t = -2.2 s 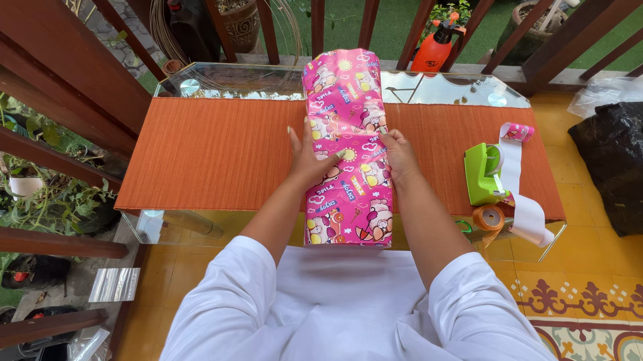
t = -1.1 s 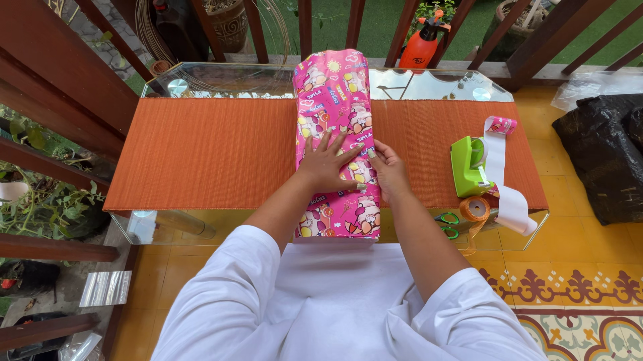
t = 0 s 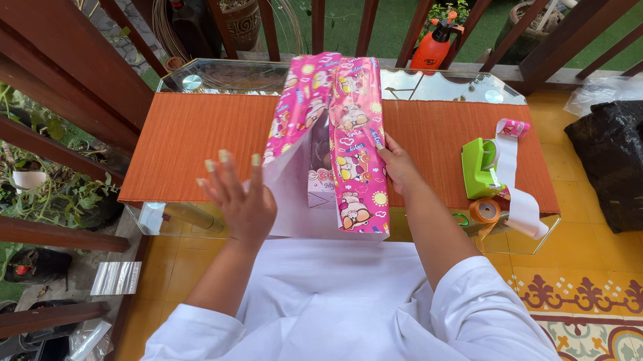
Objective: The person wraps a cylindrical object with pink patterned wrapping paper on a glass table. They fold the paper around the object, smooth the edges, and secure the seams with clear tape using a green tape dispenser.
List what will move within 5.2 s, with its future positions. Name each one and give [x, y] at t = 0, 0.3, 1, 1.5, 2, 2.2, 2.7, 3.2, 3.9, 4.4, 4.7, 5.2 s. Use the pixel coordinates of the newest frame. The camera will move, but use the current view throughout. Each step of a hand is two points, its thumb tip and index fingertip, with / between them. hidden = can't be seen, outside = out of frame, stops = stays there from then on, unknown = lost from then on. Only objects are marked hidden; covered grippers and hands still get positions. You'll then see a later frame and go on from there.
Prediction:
pink patterned wrapping paper: [332, 146] [326, 150] [335, 147] [334, 147] [334, 146] [330, 148] [318, 152] [331, 145] [342, 143] stops
left hand: [259, 182]/[258, 159] [331, 139]/[314, 141] [337, 137]/[328, 145] [333, 137]/[327, 142] [332, 139]/[323, 144] [322, 143]/[303, 131] [286, 208]/[292, 184] [282, 192]/[298, 201] [366, 216]/[376, 197] [305, 139]/[309, 135] [307, 124]/[296, 122] [321, 132]/[318, 112]
right hand: [378, 149]/[378, 133] [377, 149]/[378, 132] [380, 147]/[382, 136] [372, 146]/[384, 132] [358, 151]/[375, 124] [338, 175]/[333, 153] [330, 179]/[327, 158] [329, 180]/[325, 163] [328, 184]/[328, 157] [325, 174]/[326, 152] [325, 170]/[327, 149] [331, 161]/[334, 146]

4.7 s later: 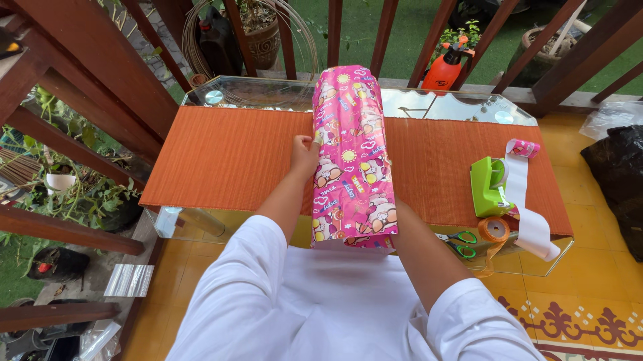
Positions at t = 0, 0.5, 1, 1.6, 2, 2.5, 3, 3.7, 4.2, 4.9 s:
left hand: [319, 138]/[309, 136] [332, 145]/[330, 127] [350, 159]/[361, 144] [364, 177]/[366, 146] [363, 174]/[368, 150] [366, 184]/[369, 149] stops
right hand: [335, 181]/[337, 162] [341, 173]/[344, 159] [376, 165]/[366, 164] [382, 170]/[384, 171] [382, 179]/[400, 159] [368, 201]/[378, 173] [351, 235]/[340, 236] [358, 224]/[345, 217] [375, 143]/[373, 132] [379, 94]/[379, 92]

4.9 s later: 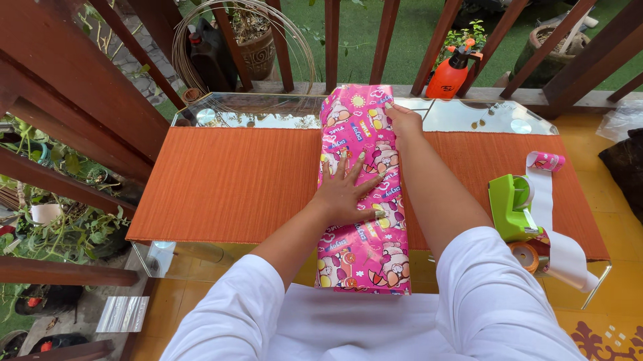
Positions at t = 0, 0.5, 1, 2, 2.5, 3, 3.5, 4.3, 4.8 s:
pink patterned wrapping paper: [362, 186] [362, 188] [356, 189] [366, 180] [364, 178] [363, 178] [364, 177] [366, 185] [335, 185]
left hand: [380, 218]/[382, 176] [378, 219]/[381, 178] [336, 189]/[327, 171] [365, 197]/[363, 171] [364, 203]/[361, 173] [337, 173]/[331, 153] [343, 177]/[327, 152] [380, 257]/[407, 213] [313, 208]/[309, 191]
right hand: [386, 110]/[386, 107] [377, 155]/[415, 124] [389, 183]/[377, 174] [413, 176]/[401, 169] [402, 184]/[408, 189] [399, 180]/[407, 184] [394, 176]/[405, 175] [419, 174]/[419, 176] [398, 178]/[404, 162]

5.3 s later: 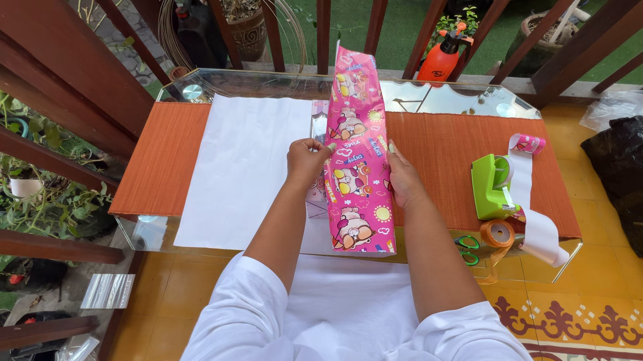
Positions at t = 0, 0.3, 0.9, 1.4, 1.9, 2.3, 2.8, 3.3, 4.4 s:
pink patterned wrapping paper: [306, 165] [306, 164] [304, 168] [302, 166] [303, 162] [334, 154] [344, 154] stops
left hand: [333, 149]/[324, 158] [332, 148]/[323, 157] [325, 154]/[315, 157] [217, 180]/[185, 179] [216, 160]/[209, 159] [292, 128]/[299, 129] [348, 145]/[354, 148] [327, 133]/[328, 133] [314, 142]/[317, 124]
right hand: [388, 150]/[385, 140] [382, 156]/[386, 144] [368, 153]/[387, 128] [355, 175]/[367, 144] [353, 174]/[365, 143] [353, 173]/[356, 149] [345, 189]/[335, 158] [332, 190]/[323, 161] [322, 168]/[317, 143]

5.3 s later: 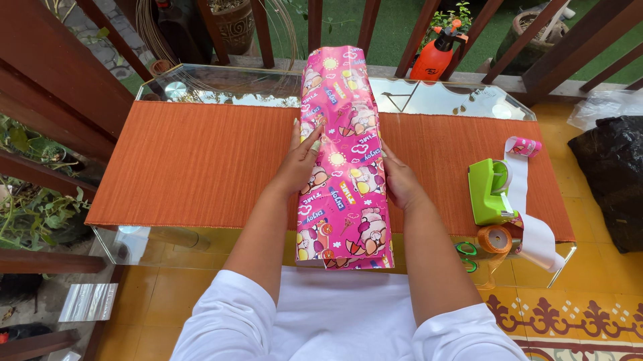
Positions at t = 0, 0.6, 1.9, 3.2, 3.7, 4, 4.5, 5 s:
left hand: [318, 145]/[324, 127] [342, 158]/[340, 131] [347, 163]/[345, 132] [350, 167]/[343, 133] [352, 169]/[349, 135] stops
right hand: [380, 157]/[376, 142] [373, 157]/[384, 134] [368, 51]/[363, 55] [357, 60]/[362, 64] [390, 112]/[397, 103] [384, 161]/[384, 147] [388, 173]/[389, 169] [376, 231]/[375, 239]

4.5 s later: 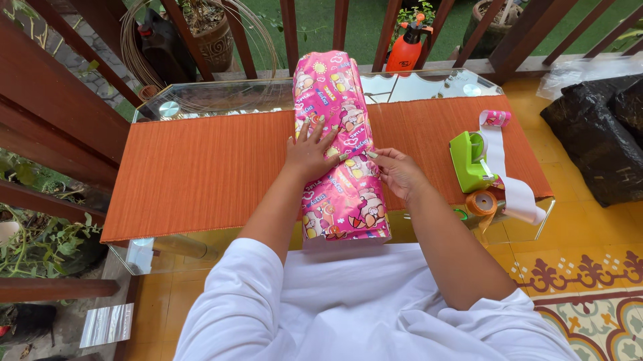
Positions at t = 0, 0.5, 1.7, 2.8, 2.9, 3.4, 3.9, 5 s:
left hand: [341, 160]/[335, 129] [341, 160]/[335, 129] [340, 161]/[334, 131] [340, 161]/[334, 131] [340, 161]/[334, 131] [339, 162]/[335, 132] [341, 163]/[335, 134] [309, 134]/[299, 118]
right hand: [372, 158]/[372, 155] [367, 211]/[368, 219] [326, 240]/[319, 239] [375, 223]/[363, 229] [372, 220]/[370, 223] [367, 224]/[368, 222] [397, 156]/[387, 152] [363, 156]/[359, 138]

